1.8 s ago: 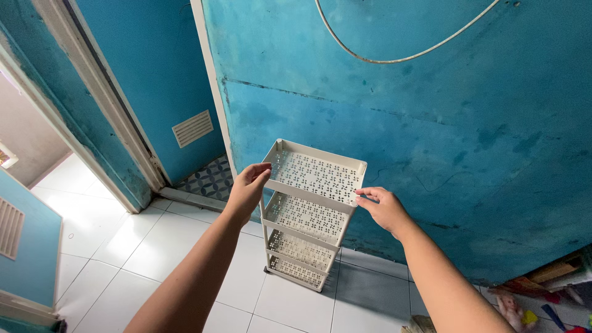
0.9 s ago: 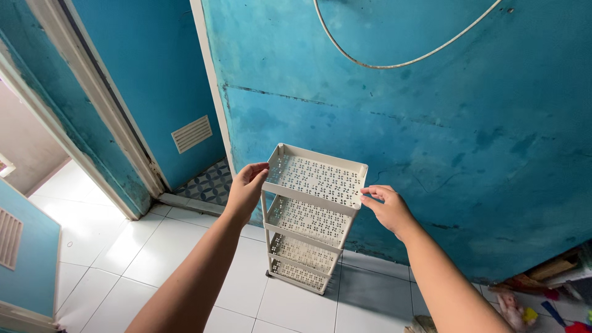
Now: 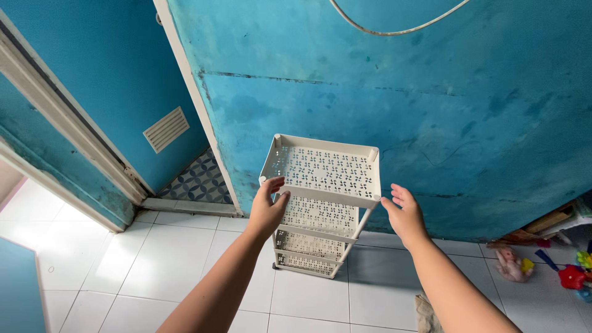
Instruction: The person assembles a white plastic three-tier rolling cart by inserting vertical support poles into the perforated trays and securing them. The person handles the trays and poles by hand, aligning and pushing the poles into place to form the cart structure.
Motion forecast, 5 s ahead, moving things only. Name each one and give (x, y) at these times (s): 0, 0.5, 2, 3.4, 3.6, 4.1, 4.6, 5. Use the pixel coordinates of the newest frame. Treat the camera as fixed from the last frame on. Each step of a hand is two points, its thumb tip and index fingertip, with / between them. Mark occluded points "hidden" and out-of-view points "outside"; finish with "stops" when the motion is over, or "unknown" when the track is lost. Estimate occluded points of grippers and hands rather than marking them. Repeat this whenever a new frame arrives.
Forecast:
white plastic rolling cart: (314, 227) (316, 224) (324, 228) (326, 248) (329, 245) (329, 237) (322, 233) (320, 236)
white perforated plastic tray: (323, 170) (322, 173) (328, 168) (312, 190) (313, 188) (313, 177) (303, 176) (306, 182)
left hand: (289, 192)/(283, 178) (287, 200)/(283, 182) (302, 185)/(298, 164) (365, 202)/(349, 198) (367, 192)/(350, 194) (367, 179)/(351, 185) (357, 170)/(343, 178) (354, 178)/(340, 184)
right hand: (382, 199)/(391, 185) (364, 193)/(375, 184) (379, 164)/(369, 169) (343, 210)/(353, 219) (343, 204)/(353, 215) (348, 189)/(347, 201) (342, 189)/(341, 201) (338, 200)/(337, 202)

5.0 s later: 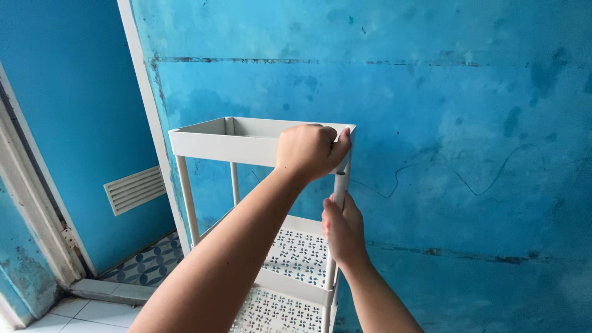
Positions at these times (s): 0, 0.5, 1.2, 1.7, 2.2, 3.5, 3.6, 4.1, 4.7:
white plastic rolling cart: (289, 272) (287, 288) (287, 319) outside (246, 329) outside outside outside outside
white perforated plastic tray: (261, 142) (284, 150) (294, 162) (236, 167) (229, 162) (206, 166) (205, 167) (200, 170) (214, 165)
left hand: (347, 131)/(324, 154) (320, 148)/(306, 163) (244, 138)/(247, 137) (329, 173)/(288, 194) (312, 163)/(277, 184) (255, 163)/(239, 182) (254, 160)/(239, 179) (256, 155)/(239, 181) (240, 143)/(243, 161)
right hand: (325, 199)/(325, 208) (362, 171)/(365, 171) (352, 192)/(345, 207) (283, 223)/(288, 234) (265, 209)/(290, 235) (221, 228)/(240, 259) (226, 223)/(236, 261) (223, 233)/(235, 253) (222, 220)/(246, 253)

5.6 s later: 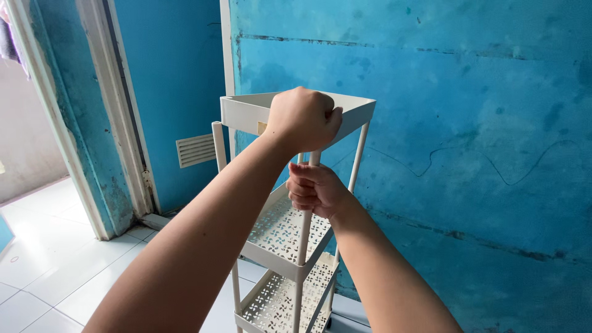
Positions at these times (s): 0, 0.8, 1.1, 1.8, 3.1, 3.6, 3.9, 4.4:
white plastic rolling cart: (287, 248) (289, 244) (291, 248) (291, 241) (314, 230) (326, 228) (327, 228) (337, 232)
white perforated plastic tray: (298, 115) (302, 113) (304, 114) (314, 110) (338, 115) (321, 106) (328, 105) (337, 104)
left hand: (339, 110)/(327, 120) (339, 102)/(329, 113) (342, 107)/(330, 119) (342, 98)/(324, 108) (287, 97)/(277, 75) (419, 119)/(382, 134) (416, 125)/(377, 134) (424, 120)/(395, 134)
right hand: (295, 160)/(317, 184) (298, 153)/(306, 180) (305, 158)/(317, 182) (288, 146)/(299, 171) (423, 171)/(416, 171) (391, 157)/(373, 170) (369, 151)/(384, 174) (378, 155)/(390, 175)

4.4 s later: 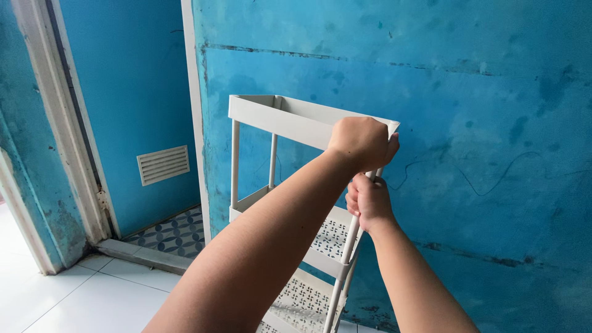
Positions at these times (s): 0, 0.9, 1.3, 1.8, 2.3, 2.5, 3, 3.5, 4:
white plastic rolling cart: (316, 254) (311, 272) (310, 265) (309, 262) (292, 261) (288, 254) (275, 245) (285, 243) (274, 241)
white perforated plastic tray: (310, 122) (295, 128) (288, 123) (279, 123) (264, 120) (257, 116) (232, 116) (289, 124) (272, 126)
left hand: (395, 137)/(369, 151) (402, 147)/(381, 154) (389, 128)/(374, 141) (381, 125)/(367, 137) (363, 118)/(346, 128) (352, 111)/(337, 119) (320, 99)/(309, 109) (327, 135)/(313, 144) (263, 134)/(262, 133)
right hand: (353, 172)/(366, 192) (368, 180)/(371, 199) (353, 165)/(369, 187) (347, 163)/(349, 182) (321, 153)/(340, 177) (313, 151)/(326, 168) (301, 144)/(300, 169) (292, 186)/(292, 181) (332, 151)/(312, 161)

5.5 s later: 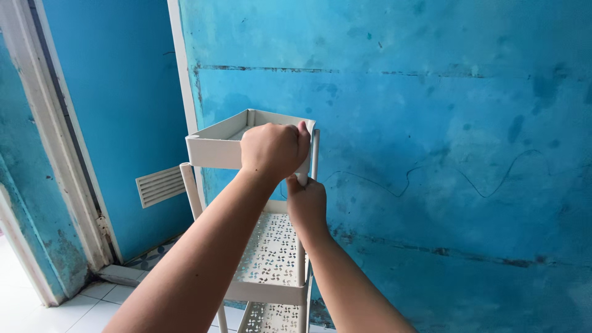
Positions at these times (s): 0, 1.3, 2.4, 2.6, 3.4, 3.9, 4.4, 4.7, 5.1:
white plastic rolling cart: (270, 268) (272, 276) (276, 267) (279, 265) (272, 269) (277, 266) (285, 262) (281, 268) (277, 267)
white perforated plastic tray: (250, 140) (235, 143) (252, 136) (246, 137) (240, 143) (259, 137) (256, 140) stops
left hand: (304, 124)/(288, 155) (297, 140)/(294, 144) (304, 135)/(300, 138) (304, 130)/(298, 135) (292, 133)/(286, 143) (307, 130)/(300, 141) (312, 132)/(303, 139) (302, 148)/(295, 152) (299, 141)/(293, 144)
right hand: (288, 173)/(290, 195) (278, 171)/(285, 185) (283, 168)/(290, 198) (284, 162)/(288, 188) (269, 177)/(292, 194) (287, 165)/(286, 193) (291, 166)/(294, 186) (284, 175)/(298, 191) (273, 174)/(298, 187)

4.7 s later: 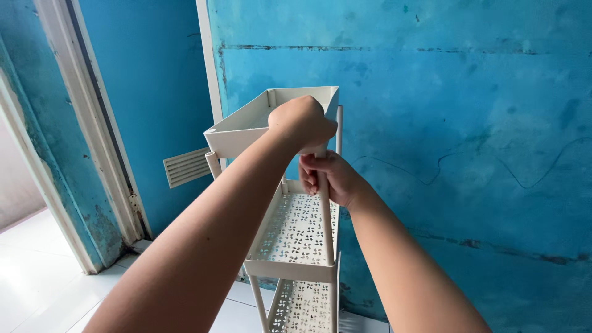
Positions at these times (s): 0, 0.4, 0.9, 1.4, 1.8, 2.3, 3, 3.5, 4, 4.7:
white plastic rolling cart: (298, 250) (294, 249) (285, 258) (301, 254) (302, 246) (304, 247) (323, 249) (337, 248) stops
white perforated plastic tray: (273, 122) (270, 120) (218, 121) (280, 99) (271, 123) (231, 144) (148, 218) (129, 266) (159, 292) (222, 302)
left hand: (322, 127)/(314, 132) (318, 120)/(312, 124) (283, 90)/(278, 93) (313, 76)/(309, 85) (298, 100)/(291, 114) (199, 128)/(206, 149) outside/(3, 291) (58, 285)/(76, 292) (181, 306)/(171, 321) (230, 327)/(223, 328)
right hand: (302, 155)/(316, 172) (291, 155)/(316, 169) (275, 150)/(275, 166) (293, 149)/(299, 168) (281, 143)/(282, 160) (263, 157)/(267, 163) (345, 202)/(346, 195) (256, 234)/(263, 213) (196, 265)/(207, 275) (248, 311)/(245, 312)

